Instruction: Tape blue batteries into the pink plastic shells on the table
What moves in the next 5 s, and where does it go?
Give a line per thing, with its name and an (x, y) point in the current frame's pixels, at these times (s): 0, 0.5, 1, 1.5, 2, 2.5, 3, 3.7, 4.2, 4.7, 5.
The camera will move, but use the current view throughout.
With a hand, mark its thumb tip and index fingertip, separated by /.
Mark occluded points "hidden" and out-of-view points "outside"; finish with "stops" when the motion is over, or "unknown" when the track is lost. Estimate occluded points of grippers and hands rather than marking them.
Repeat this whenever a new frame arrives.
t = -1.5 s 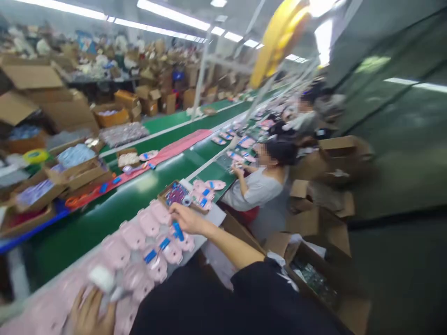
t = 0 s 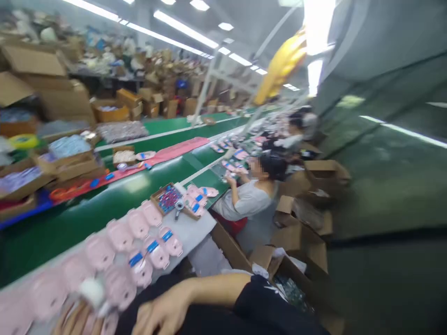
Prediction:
white tape roll: (92, 292) (99, 299) (92, 314) outside outside (56, 303) (83, 296) (74, 307) (102, 298) (98, 307) (99, 302)
blue battery: hidden (120, 270) (115, 280) (120, 281) (113, 287) (118, 280) stops
blue battery: hidden hidden hidden hidden hidden hidden hidden hidden (116, 277) (95, 296) (101, 284)
left hand: (110, 308)/(110, 309) (88, 328)/(107, 296) outside/(100, 309) outside outside (55, 328)/(64, 303) (94, 307)/(92, 295) (90, 320)/(91, 310) (96, 323)/(110, 299) (98, 328)/(109, 303) (105, 318)/(108, 297)
right hand: outside (119, 282)/(118, 269) (115, 268)/(116, 267) (123, 286)/(120, 283) (118, 286)/(115, 288) (99, 331)/outside (165, 201)/(165, 201) (159, 201)/(156, 201) (121, 260)/(131, 263) (112, 300)/(109, 286) (113, 290)/(120, 268)

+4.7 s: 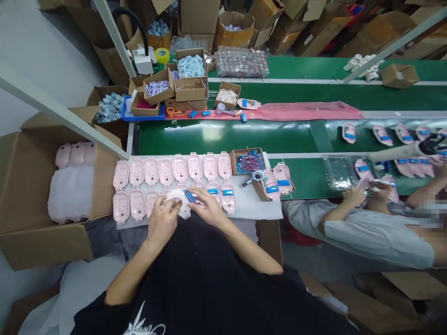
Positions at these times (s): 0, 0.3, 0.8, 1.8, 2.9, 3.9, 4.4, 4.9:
white tape roll: (176, 200) (178, 198) (136, 235) (117, 220) (171, 183) (165, 191) (157, 201) (95, 242)
blue battery: (190, 196) (193, 191) (176, 189) (165, 202) (170, 198) stops
blue battery: hidden hidden hidden hidden hidden (194, 188) (173, 189) (151, 200)
left hand: (173, 211)/(182, 203) (178, 209)/(183, 200) (144, 240)/(143, 234) (121, 229)/(121, 223) (173, 192)/(176, 188) (157, 201)/(168, 194) (160, 209)/(165, 201) (107, 247)/(104, 241)
right hand: (188, 204)/(187, 194) (189, 199)/(194, 188) (172, 194)/(175, 185) (168, 202)/(164, 199) (222, 171)/(219, 169) (199, 185)/(196, 175) (169, 189)/(170, 183) (149, 204)/(150, 197)

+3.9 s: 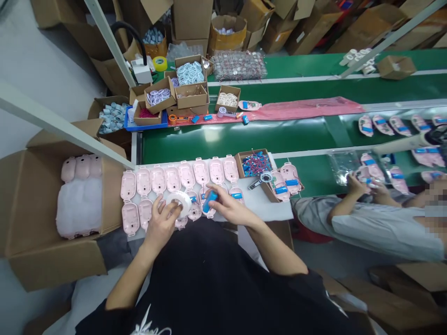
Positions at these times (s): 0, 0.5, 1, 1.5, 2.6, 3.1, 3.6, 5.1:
white tape roll: (179, 204) (171, 215) (110, 261) (96, 281) (181, 207) (186, 199) (180, 215) (122, 271)
blue battery: (210, 201) (186, 202) (161, 210) (160, 212) hidden (161, 209) stops
left hand: (171, 215)/(182, 208) (174, 223)/(178, 214) (123, 266)/(120, 260) (106, 286)/(102, 282) (187, 213)/(189, 204) (193, 208)/(196, 200) (176, 225)/(185, 219) (128, 276)/(128, 270)
right hand: (215, 198)/(209, 186) (183, 203)/(182, 195) (160, 215)/(159, 207) (160, 215)/(158, 212) (253, 172)/(248, 169) (255, 170)/(254, 171) unknown

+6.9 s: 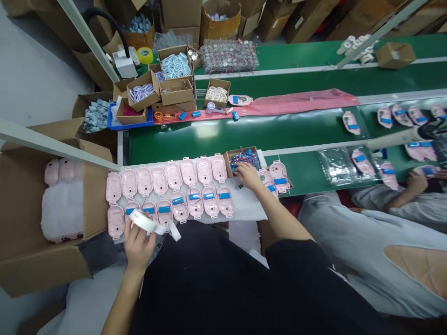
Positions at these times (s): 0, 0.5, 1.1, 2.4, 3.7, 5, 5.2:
white tape roll: (143, 221) (164, 215) (161, 215) (76, 287) (139, 226) (187, 208) (183, 211)
blue battery: hidden (199, 209) (173, 216) (115, 219) (116, 213) stops
left hand: (152, 227)/(155, 219) (159, 226)/(168, 220) (158, 225)/(167, 216) (81, 294)/(82, 284) (151, 235)/(151, 225) (179, 221)/(193, 209) (174, 222)/(189, 212)
right hand: (237, 172)/(234, 174) (202, 197)/(203, 198) (171, 211)/(170, 205) (117, 220)/(117, 217) (240, 171)/(238, 170) (195, 190)/(194, 191) (191, 204)/(184, 199)

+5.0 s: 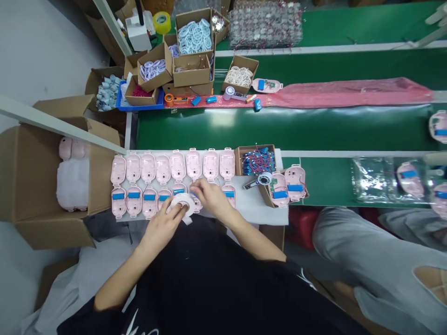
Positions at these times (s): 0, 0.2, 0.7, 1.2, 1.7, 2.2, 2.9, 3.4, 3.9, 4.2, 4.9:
white tape roll: (182, 205) (177, 206) (180, 201) (169, 195) (168, 194) (185, 188) (182, 188) (177, 190) (177, 191) (175, 192) (186, 197)
blue battery: hidden (188, 197) (192, 196) (228, 155) stops
left hand: (172, 216)/(188, 206) (167, 216)/(184, 208) (171, 210)/(184, 203) (167, 206)/(173, 199) (168, 205)/(172, 198) (189, 198)/(190, 191) (184, 199)/(187, 191) (180, 202)/(182, 194) (180, 202)/(182, 195) (178, 204)/(180, 196) (178, 206)/(190, 201)
right hand: (191, 189)/(191, 189) (185, 201)/(180, 195) (190, 195)/(189, 187) (231, 160)/(226, 152) (227, 161)/(222, 158) (215, 173)/(215, 165) (248, 157)/(248, 151) (264, 148)/(261, 147) (250, 155)/(254, 158) (259, 148)/(256, 149) (231, 183)/(227, 186)

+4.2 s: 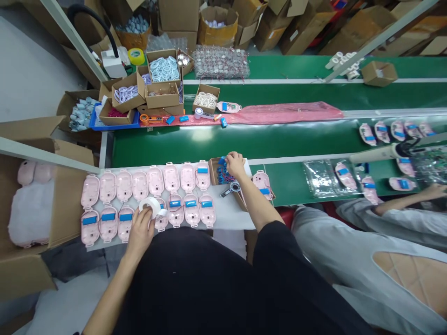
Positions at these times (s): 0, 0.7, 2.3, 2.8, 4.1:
white tape roll: (149, 207) (159, 211) (160, 202) (151, 205) (133, 225)
blue battery: hidden (197, 209) hidden (190, 174) (183, 175)
left hand: (153, 219)/(155, 211) (152, 222)/(164, 214) (158, 212)/(167, 201) (153, 218)/(158, 211) (136, 232)/(137, 226)
right hand: (226, 160)/(225, 161) (198, 192)/(197, 196) unknown

